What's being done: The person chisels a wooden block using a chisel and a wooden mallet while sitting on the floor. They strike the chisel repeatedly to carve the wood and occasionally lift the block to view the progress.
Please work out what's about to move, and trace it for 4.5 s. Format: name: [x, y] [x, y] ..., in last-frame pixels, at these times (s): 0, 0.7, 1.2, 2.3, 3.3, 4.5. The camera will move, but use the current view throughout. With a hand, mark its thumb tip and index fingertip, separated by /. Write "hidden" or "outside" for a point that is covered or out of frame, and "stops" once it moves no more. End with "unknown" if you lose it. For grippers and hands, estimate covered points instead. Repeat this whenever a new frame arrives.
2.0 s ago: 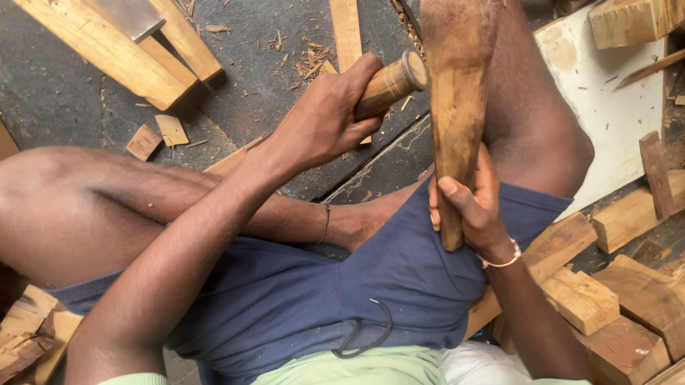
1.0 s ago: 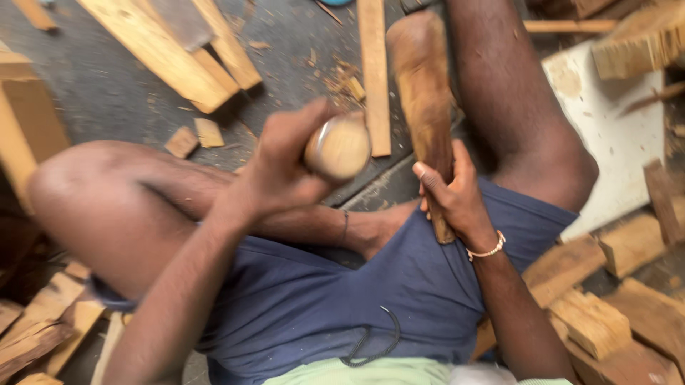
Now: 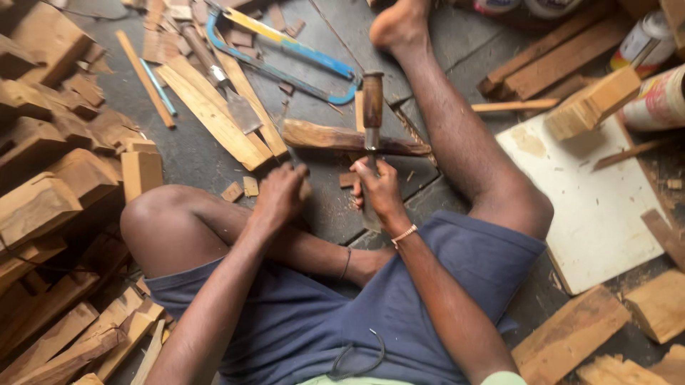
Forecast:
wide chisel with wooden handle: [371, 139] [380, 155] [366, 169] [357, 188] [353, 182] [339, 149]
reddish-brown wooden block with tenon: [303, 189] [277, 176] [286, 167] [264, 151] [285, 191] outside
left hand: [304, 189]/[306, 173] [231, 198]/[199, 144] [230, 175]/[187, 123] [225, 130]/[160, 87] [229, 154]/[229, 146] outside
right hand: [358, 164]/[354, 172] [380, 163]/[354, 161] [360, 185]/[353, 193] [357, 199]/[349, 207] [355, 214]/[350, 211] [347, 156]/[350, 175]

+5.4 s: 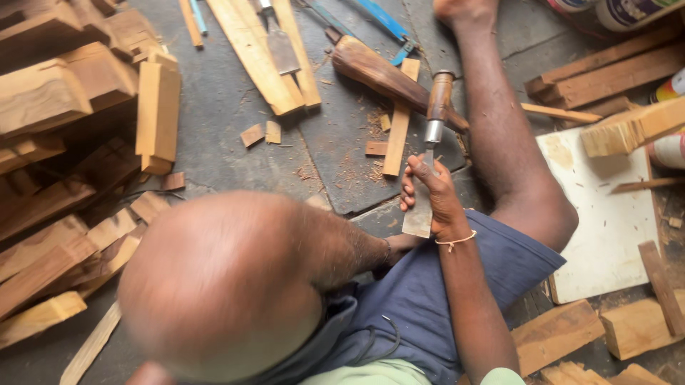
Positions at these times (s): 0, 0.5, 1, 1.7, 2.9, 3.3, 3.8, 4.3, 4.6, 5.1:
wooden mallet: [394, 82] [394, 82] [394, 82] [394, 82] [394, 82] [394, 82] [394, 82] [394, 82] [410, 87] [458, 99]
wide chisel with wooden handle: [431, 144] [438, 148] [434, 143] [431, 144] [435, 141] [485, 149] [445, 136] [388, 125] [370, 85] [411, 106]
pale wooden block with tenon: [317, 203] [344, 179] [322, 152] [341, 147] [334, 161] [333, 143] stops
left hand: [303, 230]/[286, 206] [302, 239]/[284, 208] [268, 227]/[254, 202] [234, 224]/[224, 207] [208, 236]/[202, 226] [206, 233]/[201, 220] [204, 197]/[162, 173] [416, 142]/[403, 117] [406, 110]/[391, 85] [431, 134]/[424, 121]
right hand: [414, 160]/[410, 171] [419, 164]/[417, 173] [411, 161]/[413, 171] [407, 162]/[411, 172] [413, 159]/[411, 170] [443, 148]/[425, 159] [387, 136]/[375, 145] [415, 154]/[440, 115] [421, 136]/[447, 89] [457, 158]/[458, 153]

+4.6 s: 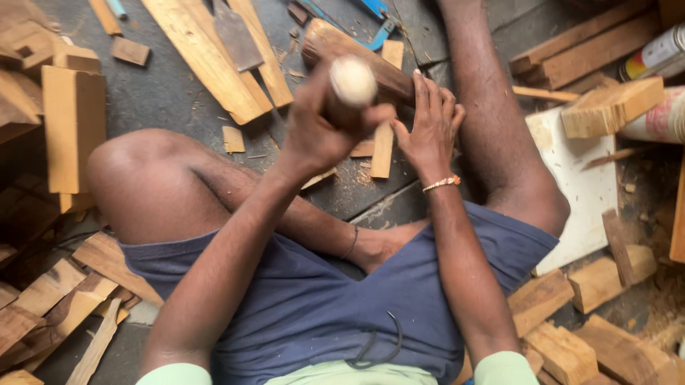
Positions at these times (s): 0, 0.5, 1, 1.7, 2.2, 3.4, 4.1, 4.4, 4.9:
wooden mallet: [380, 73] [442, 99] [650, 286] [487, 142] [556, 144] [398, 102] [402, 117] [453, 102] [418, 155]
wide chisel with wooden handle: [348, 94] [394, 114] [377, 105] [391, 145] [327, 131] [222, 103] [360, 162] [358, 151] [356, 158]
small pale square offcut: hidden hidden hidden hidden hidden [439, 114] [432, 63] stops
left hand: [393, 124]/[373, 94] [419, 148]/[410, 131] [405, 136]/[397, 121] [397, 177]/[399, 153] [371, 120]/[355, 122] [256, 95]/[248, 80] [392, 179]/[371, 168] [378, 173]/[374, 159] [377, 176]/[377, 152]
right hand: [393, 126]/[420, 75] [440, 163]/[438, 153] [636, 295]/outside [450, 236]/[477, 198] [471, 220]/[506, 182] [404, 157]/[448, 107] [393, 164]/[409, 144] [422, 169]/[447, 143] [440, 252]/[466, 204]

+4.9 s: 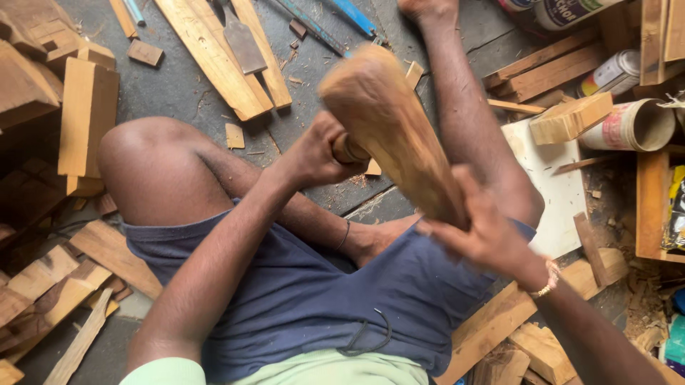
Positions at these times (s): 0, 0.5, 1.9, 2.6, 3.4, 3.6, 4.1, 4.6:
wooden mallet: [401, 139] [597, 142] [615, 259] [416, 177] [420, 171] [418, 170] [422, 167] [531, 131]
wide chisel with wooden handle: [346, 149] [345, 145] [353, 147] [326, 131] [316, 133] [323, 115] [319, 119] [343, 131]
left hand: [364, 166]/[365, 142] [362, 162]/[356, 146] [373, 174]/[361, 153] [356, 132]/[333, 139] [352, 125]/[337, 135] [356, 124]/[341, 135] [358, 121]/[342, 129] [361, 145]/[348, 134]
right hand: [423, 227]/[445, 184] [464, 219]/[487, 176] [485, 224]/[503, 178] [398, 218]/[408, 198] [400, 214]/[408, 196] [398, 212]/[405, 199] [401, 211]/[408, 193] [473, 194]/[460, 161]

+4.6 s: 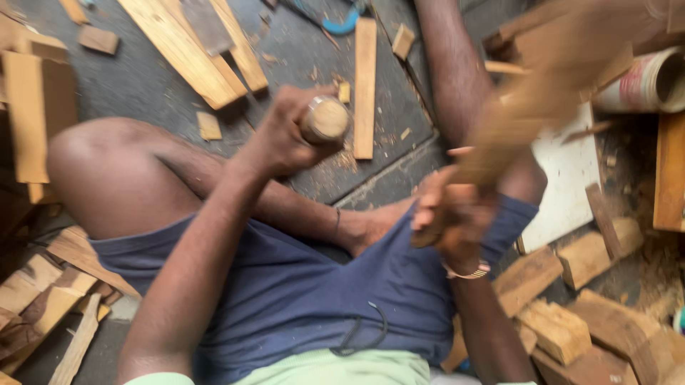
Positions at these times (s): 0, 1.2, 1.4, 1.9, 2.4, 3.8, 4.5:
wooden mallet: [530, 112] [324, 57] [324, 57] [324, 57] [324, 57] [325, 52] [332, 51]
wide chisel with wooden handle: [322, 121] [184, 103] [187, 98] [220, 118] [301, 116] [342, 114] [344, 112]
pale wooden block with tenon: hidden [269, 159] [269, 151] [284, 153] hidden [254, 148] [254, 148]
left hand: [343, 135]/[328, 123] [214, 64]/[198, 76] [227, 60]/[210, 73] [284, 83]/[261, 92] [340, 119]/[317, 114] [359, 130]/[355, 110] [358, 133]/[354, 106]
right hand: [467, 183]/[453, 146] [295, 176]/[282, 130] [296, 164]/[286, 128] [293, 165]/[285, 137] [342, 142]/[340, 130] [349, 135]/[368, 100] [360, 129]/[368, 108]

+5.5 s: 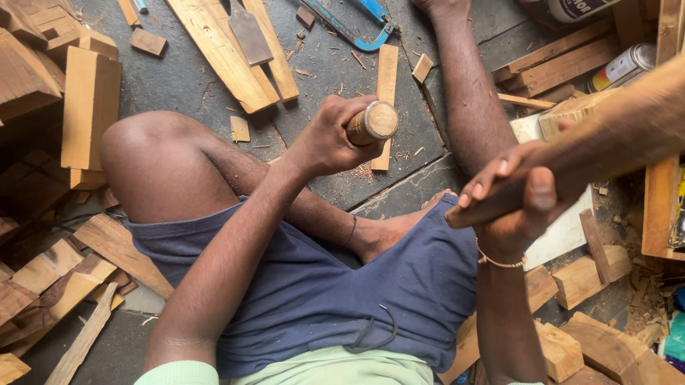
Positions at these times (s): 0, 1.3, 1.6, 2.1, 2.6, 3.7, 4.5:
wooden mallet: [594, 150] [392, 138] [555, 147] [421, 141] [423, 185] [413, 180] [414, 182]
wide chisel with wooden handle: [369, 124] [358, 131] [362, 126] [358, 119] [350, 123] [360, 133] [367, 132]
left hand: [385, 143]/[385, 124] [380, 142]/[380, 129] [377, 142]/[380, 113] [372, 129]/[366, 108] [371, 138]/[363, 133] [377, 157]/[372, 139] [383, 153]/[380, 133]
right hand: [544, 177]/[567, 125] [424, 224]/[462, 175] [440, 212]/[458, 188] [422, 214]/[444, 192] [415, 218]/[423, 213] [414, 213]/[419, 207] [414, 213]/[420, 207]

